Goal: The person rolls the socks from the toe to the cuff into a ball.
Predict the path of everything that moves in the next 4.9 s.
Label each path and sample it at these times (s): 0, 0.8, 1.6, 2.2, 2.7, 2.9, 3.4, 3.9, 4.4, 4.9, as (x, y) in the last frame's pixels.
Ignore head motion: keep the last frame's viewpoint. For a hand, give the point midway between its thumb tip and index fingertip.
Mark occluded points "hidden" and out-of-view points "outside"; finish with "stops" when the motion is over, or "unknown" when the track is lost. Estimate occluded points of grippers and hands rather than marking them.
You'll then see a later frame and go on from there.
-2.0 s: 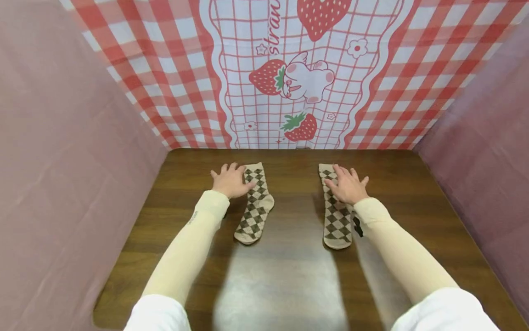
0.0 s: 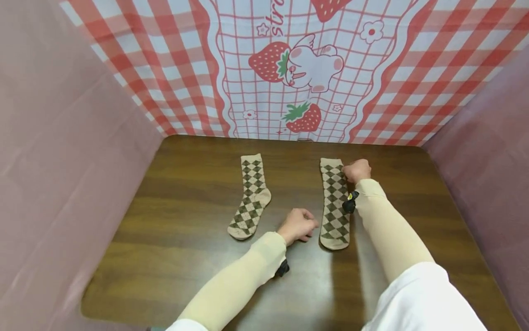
beige and brown argyle sock: (334, 204) (331, 204) (329, 205) (319, 195) (307, 192) (302, 189) (283, 188) (267, 187) (254, 191) (249, 192)
left hand: (321, 222) (321, 233) (319, 235) (306, 229) (290, 226) (285, 225) (268, 223) (255, 222) (242, 224) (237, 226)
right hand: (349, 170) (349, 169) (346, 168) (335, 155) (326, 149) (320, 147) (301, 145) (284, 145) (271, 151) (264, 154)

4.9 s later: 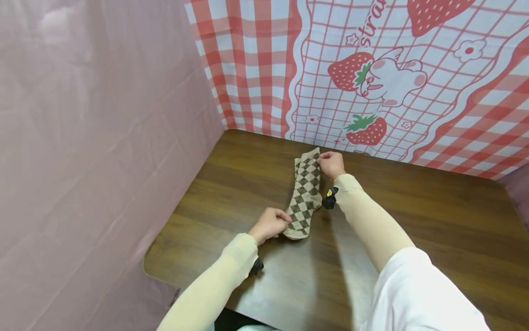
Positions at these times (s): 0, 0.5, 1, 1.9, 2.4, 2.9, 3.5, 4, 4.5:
beige and brown argyle sock: (306, 194) (305, 197) (304, 198) (303, 199) (313, 203) (316, 204) (322, 204) stops
beige and brown argyle sock: (297, 168) (297, 168) (297, 168) (297, 168) (297, 168) (297, 168) (297, 168) (297, 168) (318, 205)
left hand: (292, 224) (290, 225) (289, 227) (290, 232) (300, 235) (304, 227) (315, 215) (312, 225) (316, 243)
right hand: (323, 159) (320, 162) (320, 165) (318, 167) (329, 170) (338, 169) (355, 196) (339, 229) (322, 244)

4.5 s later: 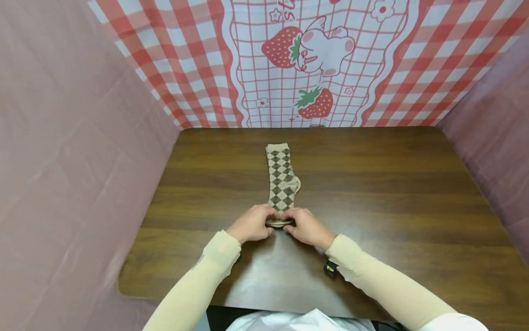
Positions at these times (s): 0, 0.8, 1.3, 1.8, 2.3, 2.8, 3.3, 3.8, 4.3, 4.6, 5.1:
left hand: (281, 223) (278, 219) (280, 226) (281, 223) (278, 216) (278, 216) (281, 220) (283, 221) (283, 214) stops

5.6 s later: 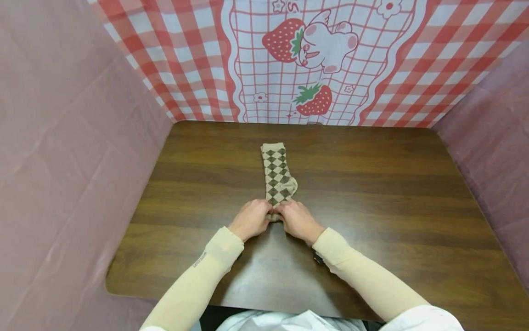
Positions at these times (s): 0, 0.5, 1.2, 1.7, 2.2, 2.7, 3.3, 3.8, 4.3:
left hand: (274, 216) (275, 215) (277, 212) (279, 211) (279, 211) (279, 208) (281, 205) (277, 207) (276, 208)

